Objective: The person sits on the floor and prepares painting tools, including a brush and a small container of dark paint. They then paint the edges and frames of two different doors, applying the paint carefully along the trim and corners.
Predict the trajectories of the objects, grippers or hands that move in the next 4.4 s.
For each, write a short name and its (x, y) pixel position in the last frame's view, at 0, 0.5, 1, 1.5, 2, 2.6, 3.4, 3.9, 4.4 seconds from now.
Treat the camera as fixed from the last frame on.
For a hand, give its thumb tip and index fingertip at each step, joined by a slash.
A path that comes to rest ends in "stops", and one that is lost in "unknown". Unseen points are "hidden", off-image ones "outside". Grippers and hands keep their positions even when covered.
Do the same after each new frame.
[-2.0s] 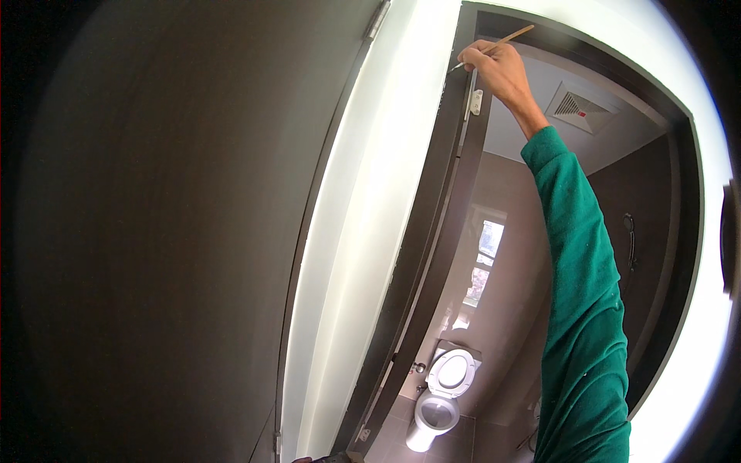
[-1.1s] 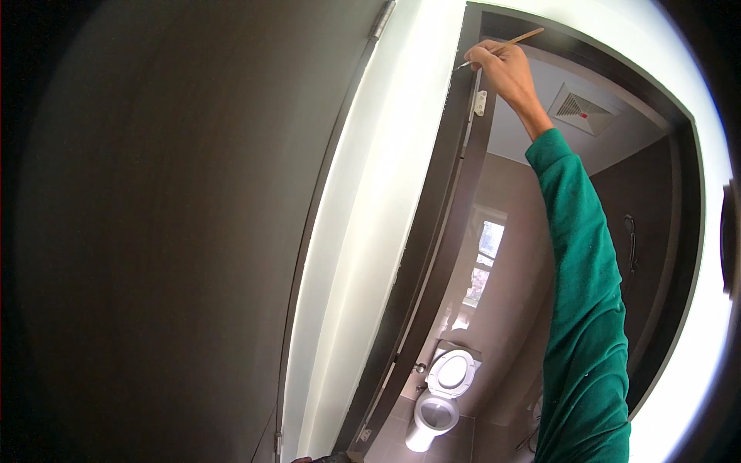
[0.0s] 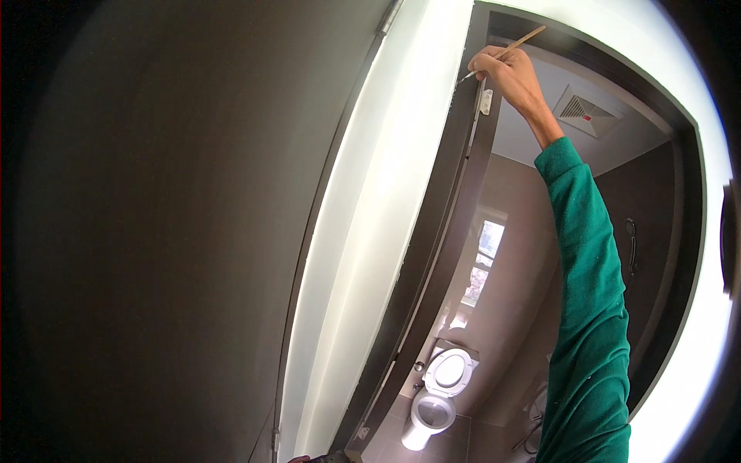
thin wooden paintbrush: (502, 53) (502, 54) (503, 54) (501, 54) (500, 53) (578, 141) (427, 427) (423, 429) (441, 418)
small paint-smeared carton container: (333, 457) (334, 457) (334, 459) (334, 460) (332, 462) outside (354, 447) (353, 445) (353, 434)
left hand: outside/(310, 460) outside/(311, 461) outside/(310, 461) outside/(312, 462) outside outside outside/(336, 434) outside/(334, 432) (356, 454)/(334, 422)
right hand: (479, 62)/(478, 73) (480, 62)/(477, 71) (479, 62)/(477, 72) (478, 61)/(477, 72) (477, 63)/(474, 72) (548, 126)/(530, 128) (404, 439)/(396, 437) (398, 440)/(392, 437) (418, 427)/(411, 423)

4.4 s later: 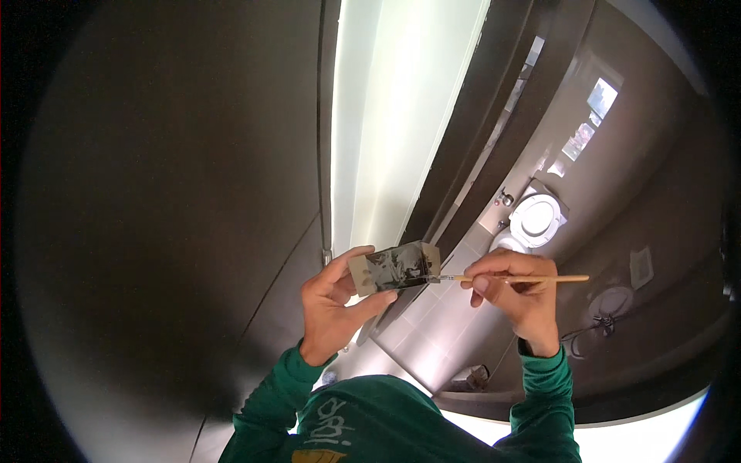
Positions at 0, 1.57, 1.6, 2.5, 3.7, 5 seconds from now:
thin wooden paintbrush: (507, 279) (591, 11) (592, 15) (573, 49) (582, 45) (575, 45)
left hand: (392, 296)/(375, 247) (393, 297)/(374, 259) (394, 298)/(374, 260) (394, 296)/(379, 264) (393, 305)/(375, 270) (385, 295)/(371, 265)
right hand: (474, 280)/(467, 272) (553, 14)/(551, 9) (554, 16)/(552, 12) (531, 49)/(530, 45) (537, 40)/(538, 39) (532, 41)/(532, 43)

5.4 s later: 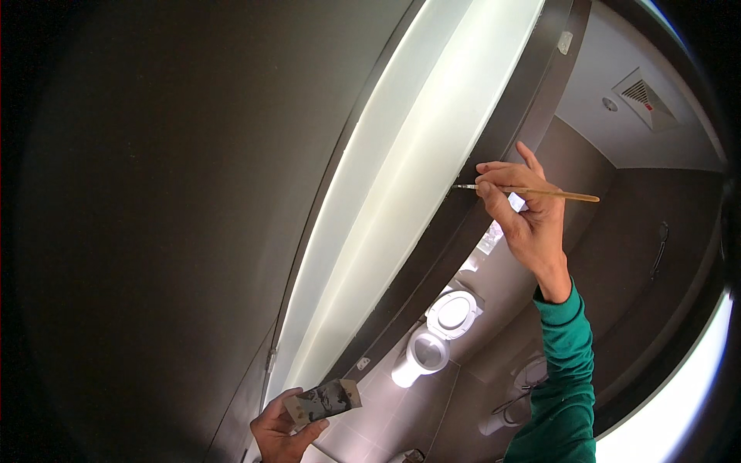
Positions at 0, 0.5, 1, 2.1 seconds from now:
thin wooden paintbrush: (527, 191) (532, 188) (533, 185) (530, 318)
small paint-smeared carton container: (322, 400) (322, 401) (321, 401) (365, 375)
left hand: (321, 421)/(303, 392) (323, 421)/(304, 392) (322, 420)/(304, 392) (365, 393)/(353, 367)
right hand: (483, 188)/(484, 184) (491, 183)/(490, 180) (495, 179)/(491, 181) (506, 312)/(496, 310)

